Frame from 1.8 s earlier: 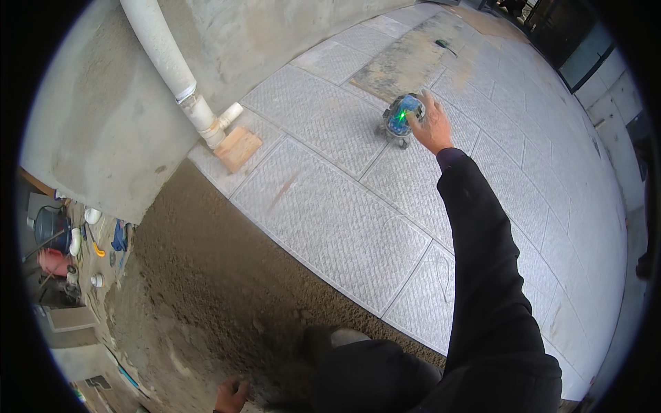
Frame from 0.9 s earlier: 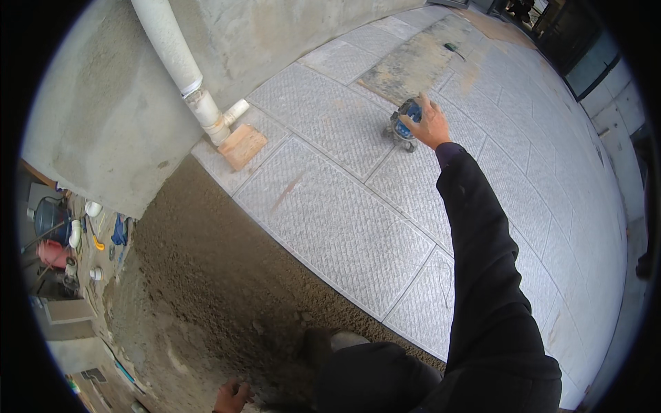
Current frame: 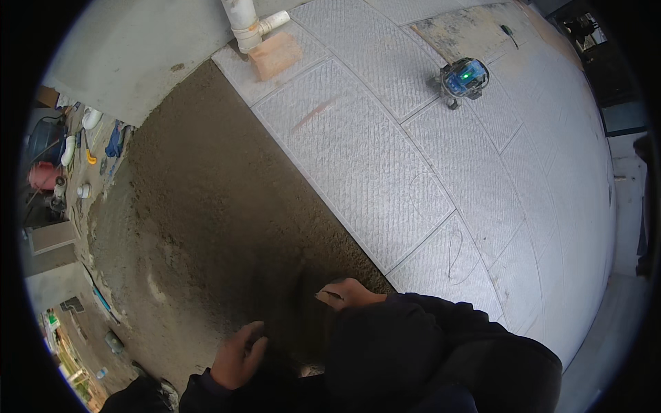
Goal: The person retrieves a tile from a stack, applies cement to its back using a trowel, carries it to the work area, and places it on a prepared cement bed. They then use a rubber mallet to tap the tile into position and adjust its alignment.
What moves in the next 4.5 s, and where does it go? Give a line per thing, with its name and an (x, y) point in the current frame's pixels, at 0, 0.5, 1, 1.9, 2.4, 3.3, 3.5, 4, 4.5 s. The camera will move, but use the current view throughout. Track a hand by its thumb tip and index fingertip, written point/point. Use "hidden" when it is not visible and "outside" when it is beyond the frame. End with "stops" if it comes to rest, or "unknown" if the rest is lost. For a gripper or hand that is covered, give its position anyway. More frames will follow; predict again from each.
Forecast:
left hand: (265, 343)/(260, 324) (256, 355)/(251, 338) (237, 203)/(272, 199) (271, 202)/(296, 211) (263, 382)/(245, 357) outside outside outside outside
right hand: (320, 297)/(323, 297) (392, 158)/(393, 142) (320, 276)/(313, 286) (324, 301)/(319, 307) (336, 301)/(351, 301) (167, 369)/(186, 362) (224, 359)/(258, 355) (120, 315)/(132, 303) unknown

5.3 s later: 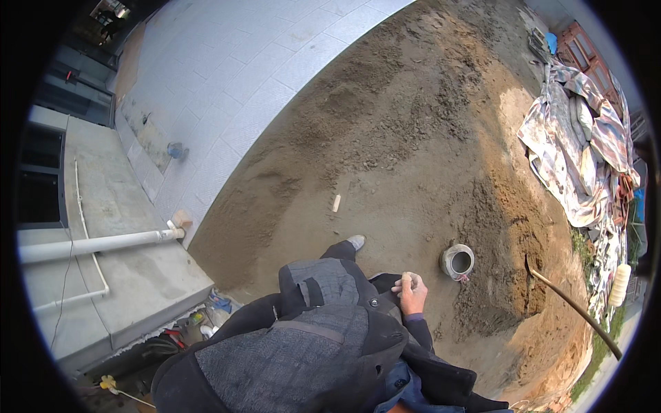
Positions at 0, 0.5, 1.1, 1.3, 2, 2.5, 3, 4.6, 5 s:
left hand: (315, 275)/(312, 277) (352, 325)/(352, 328) (316, 290)/(312, 293) (305, 265)/(298, 263) (413, 176)/(405, 179) (494, 89)/(489, 93) (496, 86)/(492, 87) outside outside
right hand: (406, 275)/(404, 275) (424, 258)/(424, 258) (459, 272)/(456, 278) (460, 304)/(458, 309) (510, 167)/(506, 171) (542, 203)/(539, 205) (555, 98)/(553, 101) (545, 43)/(545, 45) (541, 19)/(540, 20)

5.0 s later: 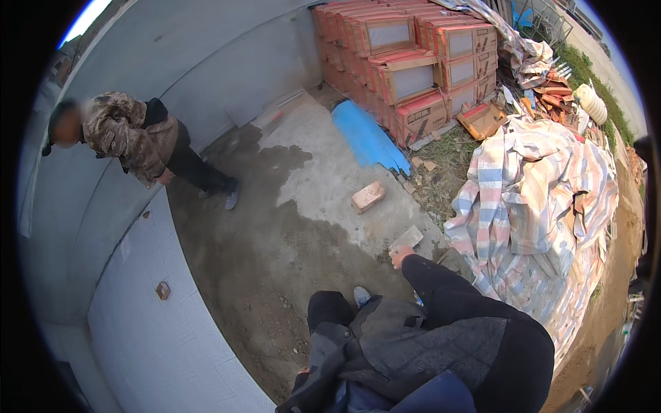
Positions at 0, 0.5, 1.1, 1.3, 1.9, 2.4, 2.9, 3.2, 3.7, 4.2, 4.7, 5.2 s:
black plastic corner protector: hidden hidden hidden hidden hidden hidden hidden hidden (380, 79) (380, 82) (377, 82) (380, 49)
left hand: (310, 360)/(309, 362) (254, 226)/(257, 229) (336, 151)/(338, 156) (372, 132)/(371, 136) (397, 90)/(392, 89) (396, 91)/(388, 90) (392, 94)/(386, 94) (380, 88)/(378, 92) (387, 77)/(380, 81) (389, 81)/(380, 85) (379, 76)/(377, 81) (381, 48)/(383, 51)
right hand: (391, 255)/(394, 258) (361, 173)/(363, 177) (453, 149)/(452, 155) (463, 134)/(461, 141) (481, 115)/(482, 120) (467, 54)/(468, 55) (444, 32)/(444, 31) stops

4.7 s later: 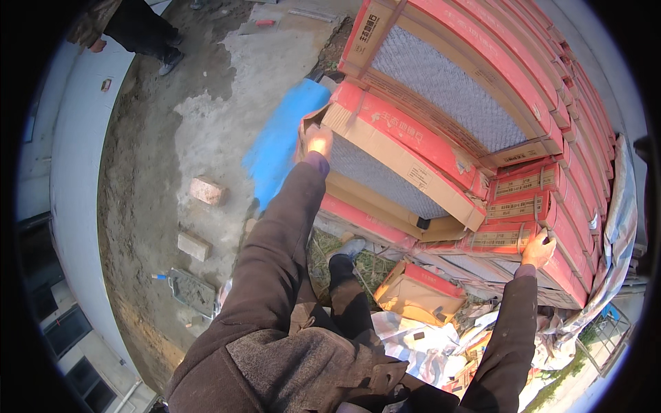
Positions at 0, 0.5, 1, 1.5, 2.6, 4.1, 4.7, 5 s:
gray textured rectangular tile: (380, 179) (380, 179) (380, 179) (380, 179) (380, 179) (374, 184) (369, 189) (379, 186)
torn red and brown cardboard tile box: (396, 161) (404, 175) (404, 175) (404, 175) (387, 168) stops
black plastic corner protector: (313, 124) (295, 101) hidden hidden hidden hidden hidden hidden
left hand: (329, 122)/(326, 122) (297, 102)/(309, 109) (464, 22)/outside (348, 184)/(347, 182) (318, 112)/(323, 113) (318, 136)/(314, 141) (306, 146)/(311, 152) (311, 135)/(314, 145)
right hand: (545, 228)/(549, 234) (538, 229)/(542, 233) (536, 229)/(541, 231) (540, 231)/(545, 235) (548, 233)/(552, 235) (449, 247)/(444, 246) (435, 222)/(426, 223) (490, 83)/(493, 78)

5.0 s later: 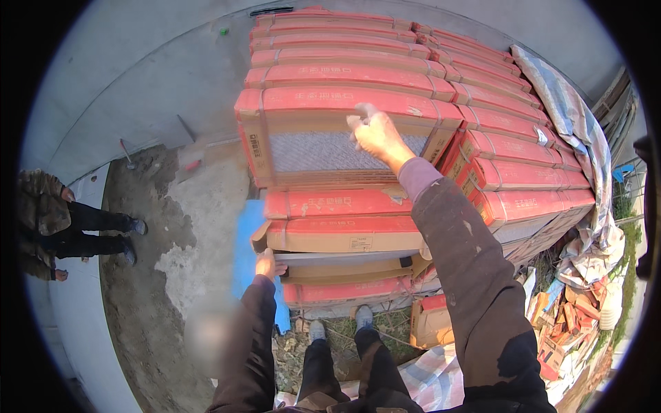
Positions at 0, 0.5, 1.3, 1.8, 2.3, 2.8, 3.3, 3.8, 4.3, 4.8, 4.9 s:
gray textured rectangular tile: (346, 257) (338, 259) (344, 258) (343, 259) (343, 261) (349, 270) (349, 278) (339, 294) (354, 363) (269, 374) (246, 378)
left hand: (269, 248)/(277, 254) (275, 248)/(279, 250) (277, 250)/(280, 249) (277, 256)/(282, 258) (273, 256)/(279, 259) (277, 269)/(283, 272) (281, 284)/(286, 284) (261, 324)/(264, 316) outside outside outside
right hand: (356, 126)/(361, 118) (399, 243)/(389, 255) (412, 239)/(408, 247) (382, 296)/(381, 298) (354, 305)/(355, 296) (418, 257)/(413, 260) (409, 258)/(410, 263) (400, 271)/(402, 274) (398, 330)/(402, 334) (275, 339)/(291, 343) (248, 343)/(259, 337)

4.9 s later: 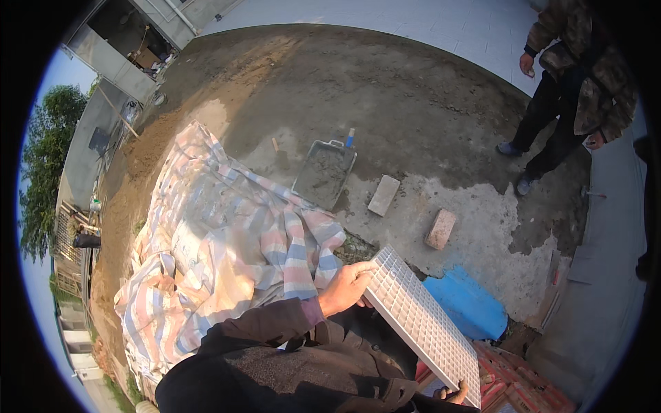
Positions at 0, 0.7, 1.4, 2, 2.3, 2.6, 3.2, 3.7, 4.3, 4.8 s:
gray textured rectangular tile: (426, 323) (424, 142) (375, 73) (314, 25) (281, 31) (248, 38) (201, 49) (179, 57) (165, 57) (159, 57)
left hand: (370, 275)/(376, 268) (349, 121)/(349, 125) (323, 83)/(326, 88) (279, 42)/(280, 49) (253, 51)/(255, 57) (219, 60)/(223, 65) (180, 64)/(182, 68) (160, 72)/(163, 74) (148, 71)/(150, 72) (144, 71)/(146, 71)
right hand: (461, 379)/(456, 380) (503, 161)/(505, 176) (426, 57)/(430, 61) (347, 12)/(351, 13) (306, 15)/(309, 15) (271, 21)/(274, 21) (221, 34)/(223, 34) (199, 39)/(200, 39) (181, 45)/(181, 44) (172, 45)/(172, 45)

